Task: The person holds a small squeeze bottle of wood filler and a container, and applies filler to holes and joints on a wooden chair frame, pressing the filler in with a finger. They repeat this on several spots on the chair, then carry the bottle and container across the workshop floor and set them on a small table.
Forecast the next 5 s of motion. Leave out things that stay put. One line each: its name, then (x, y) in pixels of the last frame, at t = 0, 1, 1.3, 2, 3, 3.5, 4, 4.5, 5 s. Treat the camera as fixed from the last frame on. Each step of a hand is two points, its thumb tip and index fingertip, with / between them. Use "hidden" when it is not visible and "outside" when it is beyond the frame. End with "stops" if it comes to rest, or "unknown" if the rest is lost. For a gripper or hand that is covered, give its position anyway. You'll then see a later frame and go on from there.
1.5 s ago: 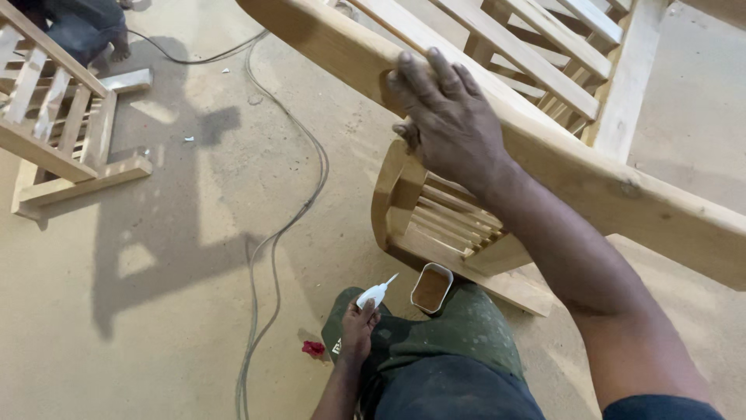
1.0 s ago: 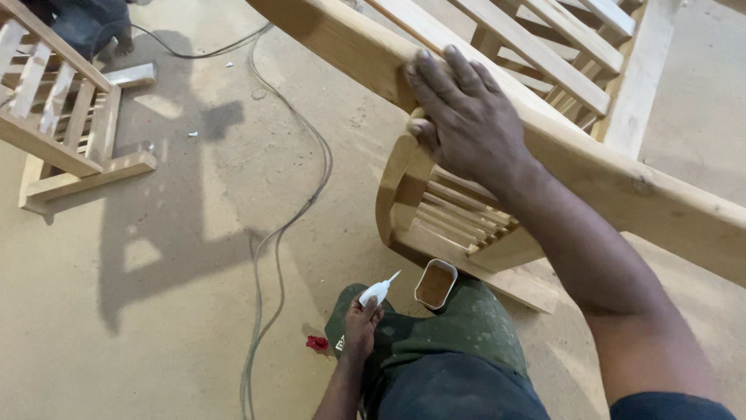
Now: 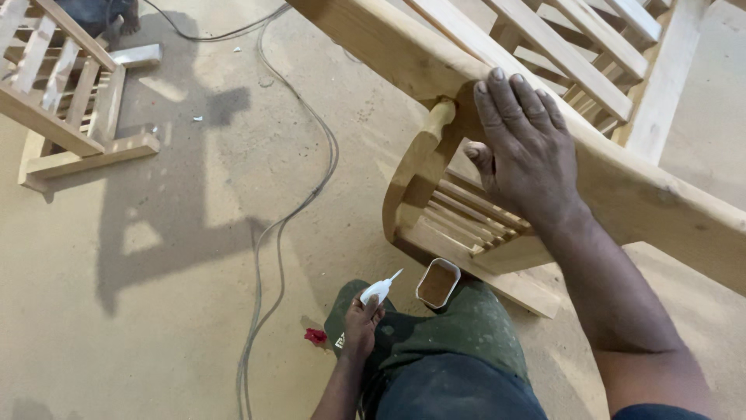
small white squeeze bottle: (377, 292) (374, 295) (349, 246) (361, 82) (377, 70) (368, 70) (364, 72) (362, 73) (353, 76)
left hand: (377, 286)/(375, 277) (370, 290)/(375, 287) (337, 245)/(346, 238) (361, 87)/(350, 68) (383, 72)/(371, 53) (374, 74)/(360, 55) (371, 76)/(356, 56) (367, 78)/(353, 57) (355, 80)/(342, 61)
right hand: (465, 143)/(478, 86) outside outside (672, 141)/(696, 127) stops

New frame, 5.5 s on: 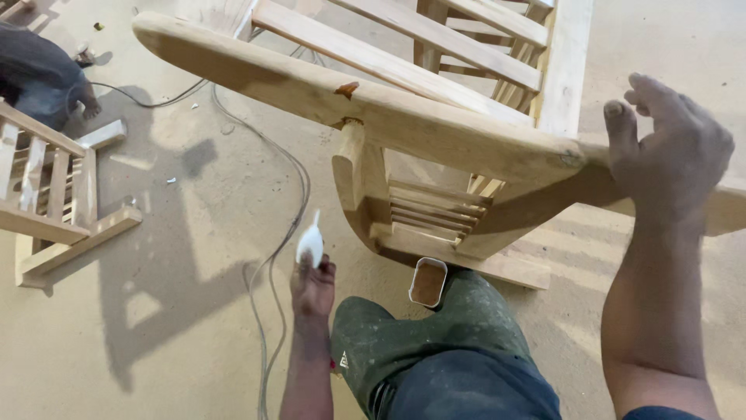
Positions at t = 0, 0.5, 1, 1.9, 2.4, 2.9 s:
small white squeeze bottle: (310, 245) (364, 300) (382, 295) (362, 333) (354, 344) (353, 344)
left hand: (302, 250)/(310, 237) (356, 301)/(367, 290) (376, 294)/(390, 285) (359, 339)/(359, 327) (366, 344)/(353, 333) (366, 343)/(350, 337)
right hand: (621, 112)/(636, 91) (677, 196)/(735, 153) (650, 218)/outside (443, 312)/(455, 283) (429, 299)/(439, 271) (414, 264)/(422, 234)

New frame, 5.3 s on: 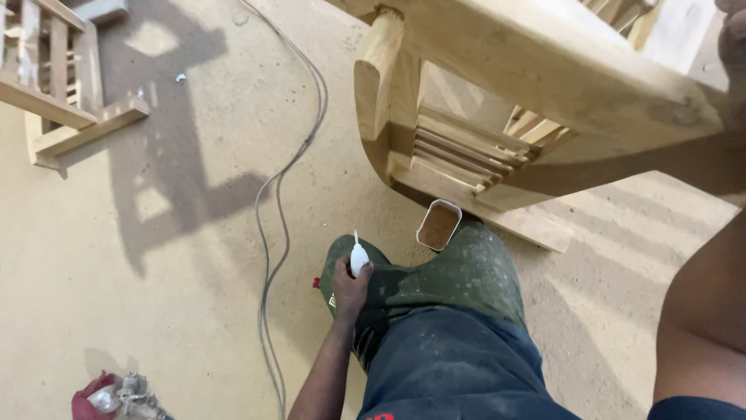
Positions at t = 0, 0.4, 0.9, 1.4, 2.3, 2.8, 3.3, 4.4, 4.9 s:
right hand: (653, 83)/(731, 1) (445, 179)/(449, 87) (381, 118)/(396, 13) (386, 114)/(391, 6) (390, 132)/(445, 49) (388, 115)/(440, 24) (388, 129)/(447, 48) (372, 114)/(425, 25) (373, 115)/(433, 25)

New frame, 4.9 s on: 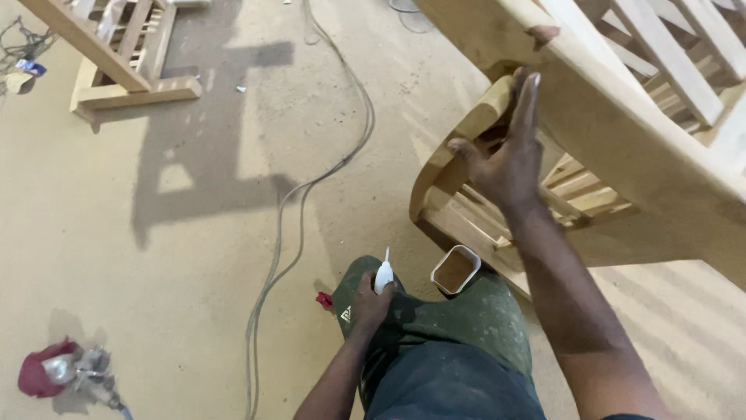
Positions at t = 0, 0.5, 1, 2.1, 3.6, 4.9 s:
small white squeeze bottle: (384, 276) (385, 277) (385, 277) (383, 218) (384, 139) (440, 60)
left hand: (397, 276)/(378, 265) (399, 277)/(381, 266) (397, 277)/(379, 267) (398, 219)/(386, 200) (387, 157)/(378, 130) (450, 63)/(438, 43)
right hand: (450, 144)/(538, 82) (450, 147)/(519, 48) (452, 159)/(541, 104) (683, 77)/(698, 54) (658, 81)/(669, 68) (640, 79)/(660, 93)

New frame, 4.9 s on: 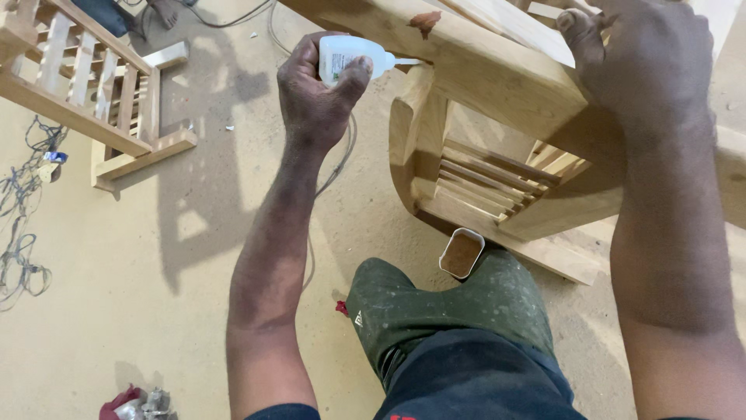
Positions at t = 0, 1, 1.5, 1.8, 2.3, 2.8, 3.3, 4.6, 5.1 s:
small white squeeze bottle: (354, 60) (342, 66) (349, 189) (381, 261) (373, 274) (367, 279) (383, 283) outside hidden
white plastic container of brown filler: (462, 253) (462, 253) (462, 253) (462, 253) (462, 253) (455, 250) (458, 251) outside outside
left hand: (364, 60)/(350, 43) (351, 56)/(336, 40) (347, 191)/(346, 180) (377, 257)/(379, 248) (377, 273)/(375, 263) (381, 273)/(359, 266) (399, 283)/(380, 265) outside/(501, 402) unknown

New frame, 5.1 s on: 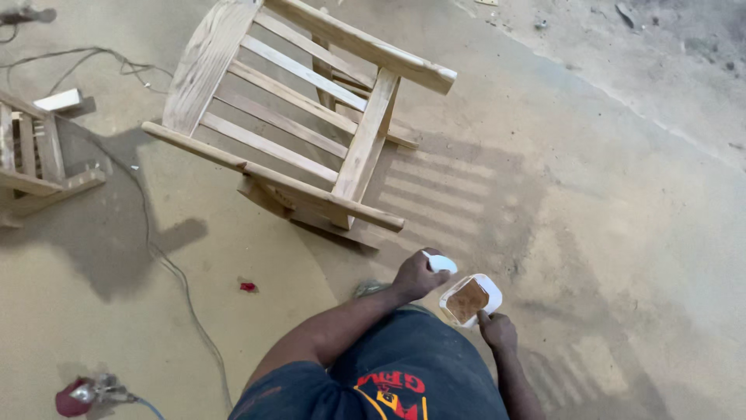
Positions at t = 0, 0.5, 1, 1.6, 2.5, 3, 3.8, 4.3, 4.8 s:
small white squeeze bottle: (441, 264) (512, 192) (538, 110) (530, 10) outside outside outside outside outside
white plastic container of brown filler: (470, 300) (520, 195) (541, 117) (528, 28) outside outside outside outside outside
left hand: (451, 272)/(443, 255) (523, 196)/(523, 172) (541, 116)/(536, 99) (505, 28)/(494, 27) outside outside outside outside outside
right hand: (469, 293)/(479, 310) (516, 184)/(523, 204) (548, 99)/(555, 121) outside/(551, 14) outside outside outside outside outside

